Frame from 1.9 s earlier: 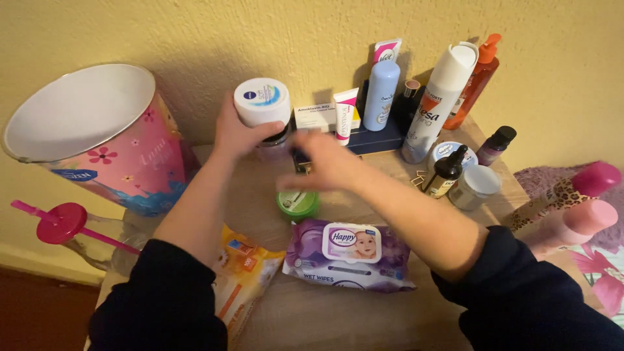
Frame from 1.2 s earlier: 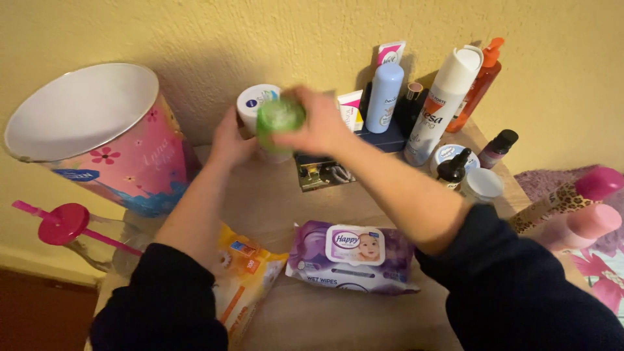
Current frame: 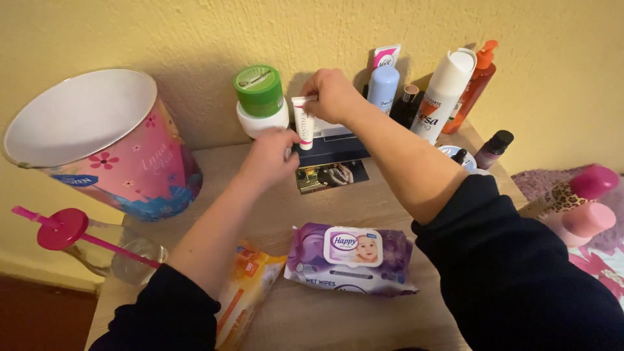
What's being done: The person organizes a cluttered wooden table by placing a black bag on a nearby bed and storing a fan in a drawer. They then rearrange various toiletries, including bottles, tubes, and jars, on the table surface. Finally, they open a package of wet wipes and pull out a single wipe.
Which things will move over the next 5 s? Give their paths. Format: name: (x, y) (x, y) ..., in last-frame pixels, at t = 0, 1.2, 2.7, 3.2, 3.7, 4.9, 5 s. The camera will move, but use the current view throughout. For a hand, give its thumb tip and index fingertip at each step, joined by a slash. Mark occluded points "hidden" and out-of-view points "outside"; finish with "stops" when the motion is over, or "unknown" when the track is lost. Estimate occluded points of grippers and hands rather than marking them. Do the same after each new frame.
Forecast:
dark Isana dropper bottle: (459, 156) (350, 129) (343, 111) stops
tall white hairspray can: (443, 96) (443, 96) hidden (577, 55) (536, 58) (512, 53) (513, 54)
left hand: (297, 155)/(300, 140) (307, 175)/(310, 155) (399, 142)/(400, 133) (491, 67)/(498, 55) (503, 52)/(503, 40) (442, 70)/(442, 64) (435, 74)/(441, 71)
right hand: (306, 109)/(303, 102) (337, 136)/(357, 122) unknown

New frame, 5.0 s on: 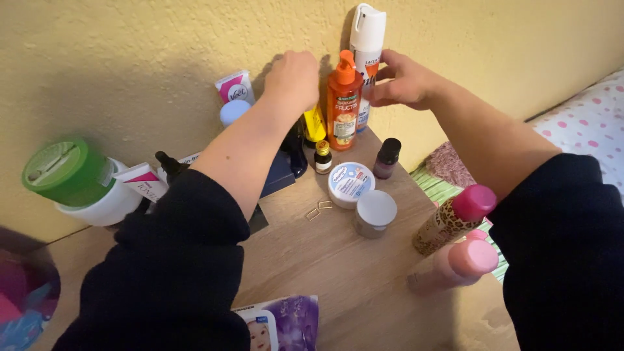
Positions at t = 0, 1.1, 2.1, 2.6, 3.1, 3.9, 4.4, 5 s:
tall white hairspray can: (367, 60) (353, 49) stops
orange pump bottle: (343, 104) (344, 108) (323, 139) stops
black hairbrush: (295, 151) (275, 123) (271, 122) (175, 97) (198, 132) hidden hidden (178, 129)
light blue bottle: (235, 114) (235, 114) (235, 114) (235, 114) (235, 114) (235, 114) (240, 147) (241, 163)
small purple bottle with black cap: (387, 158) (387, 158) (387, 158) (387, 158) (387, 158) (387, 158) (387, 158) (380, 146)
left hand: (299, 93)/(306, 86) (317, 154)/(314, 144) (255, 102)/(247, 107) (153, 68)/(139, 66) (191, 117)/(175, 115) (257, 108)/(216, 114) (246, 139)/(223, 121) (258, 143)/(240, 96)
right hand: (366, 96)/(361, 63) (345, 138)/(351, 120) (389, 119)/(390, 105) (408, 122)/(407, 110) (408, 132)/(406, 119) (405, 139)/(402, 124) (386, 142)/(380, 121) (385, 161)/(379, 140)

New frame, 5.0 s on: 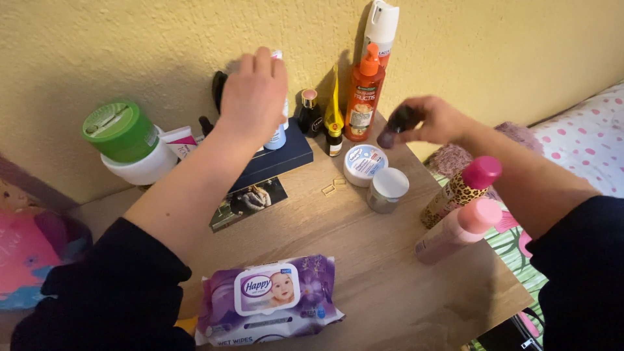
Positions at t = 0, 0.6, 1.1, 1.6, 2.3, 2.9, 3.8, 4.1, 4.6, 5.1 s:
light blue bottle: (276, 129) (264, 112) stops
small purple bottle with black cap: (396, 127) (316, 109) (310, 121) (290, 109) stops
small brown bottle with gold cap: (333, 139) (333, 139) (333, 147) (308, 142) (292, 133) stops
flat white jar with blue label: (365, 164) (365, 164) (365, 164) (365, 164) (359, 166) (355, 170) (338, 142) (331, 149) stops
grey lidded jar: (387, 189) (387, 189) (387, 189) (387, 189) (387, 189) (379, 191) (377, 161) (353, 132) (334, 125) (334, 125)
left hand: (286, 118)/(275, 73) (323, 116)/(313, 90) (310, 107)/(304, 108) (274, 90)/(261, 95) (357, 182)/(357, 152) (362, 197)/(340, 158) (331, 153)/(326, 148) (315, 135)/(312, 134) (295, 176)/(295, 166) (483, 250)/(457, 201)
right hand: (399, 142)/(394, 123) (342, 110)/(338, 102) (338, 153)/(338, 141) (310, 140)/(315, 134) (352, 174)/(367, 152) (375, 176)/(383, 164) (367, 172)/(388, 143) (341, 139)/(360, 113) (315, 134)/(351, 107) (502, 183)/(512, 150)

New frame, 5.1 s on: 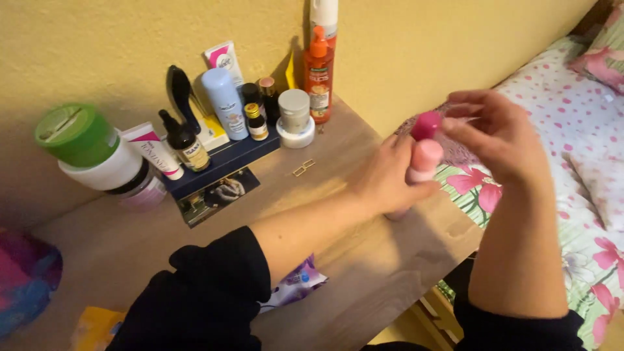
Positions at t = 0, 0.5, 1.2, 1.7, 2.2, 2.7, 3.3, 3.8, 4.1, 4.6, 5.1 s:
light pink spray can: (419, 171) (365, 156) (365, 156) (369, 147) (343, 100) (347, 96) (337, 87) stops
leopard print spray can: (426, 128) (403, 131) (349, 77) (343, 67) (341, 41) stops
small gold earring: (321, 129) (322, 124) hidden hidden (315, 161) stops
left hand: (437, 189)/(411, 154) (324, 137)/(325, 131) (317, 160)/(314, 158) (382, 160)/(376, 122) (358, 107)/(342, 81) (333, 54)/(298, 30) (323, 69)/(308, 49) (323, 92)/(314, 87) (312, 169)/(310, 160) (288, 183)/(285, 172) (297, 172)/(291, 171)
right hand: (442, 127)/(448, 99) (398, 109)/(406, 95) (343, 87)/(348, 59) (335, 92)/(340, 61) (359, 116)/(348, 95) (347, 113)/(357, 98) (336, 114)/(344, 99) (335, 124)/(349, 111) (320, 162)/(315, 151) (317, 158)/(319, 155) (322, 155)/(321, 154)

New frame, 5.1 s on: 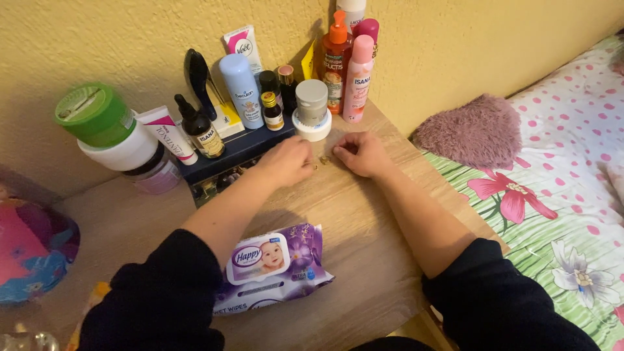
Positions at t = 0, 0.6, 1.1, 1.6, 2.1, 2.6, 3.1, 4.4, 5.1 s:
small gold earring: (325, 160) (325, 160) (325, 160) (325, 160) (325, 160) (325, 160) (325, 160) (262, 132) (263, 134)
dark photo card: (219, 184) (237, 179) (229, 179) (222, 182) (228, 175) (229, 171) (230, 169) (240, 165) (240, 165)
left hand: (309, 167)/(304, 166) (227, 196)/(219, 191) (216, 203)/(211, 191) (199, 202)/(189, 200) (195, 197)/(194, 199) (189, 187)/(189, 191) (189, 186)/(189, 190) (268, 174)/(263, 170) (244, 137)/(242, 135)
right hand: (336, 151)/(336, 150) (336, 151)/(336, 149) (333, 152)/(334, 149) (258, 192)/(251, 186) (258, 170)/(257, 166) (257, 161)/(263, 158) (257, 159)/(264, 158) (259, 135)/(257, 134) (259, 137)/(255, 132)

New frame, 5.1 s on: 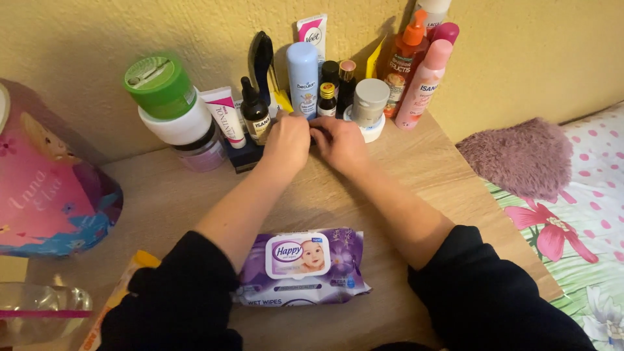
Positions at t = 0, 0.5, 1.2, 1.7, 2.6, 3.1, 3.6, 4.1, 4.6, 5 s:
purple wet wipes pack: (300, 266) (300, 266) (300, 266) (300, 266) (315, 271) (326, 280) (324, 298) (313, 311) (324, 298) (306, 302)
white wet wipe: hidden hidden hidden hidden hidden hidden hidden hidden (307, 284) (421, 291)
left hand: (295, 128)/(292, 126) (293, 143)/(289, 128) (291, 135)/(289, 131) (205, 288)/(182, 238) (291, 306)/(292, 289) (289, 305)/(288, 295) (306, 298)/(296, 292) (274, 298)/(277, 283) (280, 289)/(296, 284) (286, 318)/(306, 290)
right hand: (311, 131)/(307, 125) (307, 128)/(301, 124) (300, 130)/(295, 120) (289, 297)/(266, 238) (304, 300)/(301, 263) (323, 238)/(331, 264) (325, 253)/(328, 234) (301, 303)/(301, 299) (320, 270)/(317, 263) (430, 228)/(426, 240)

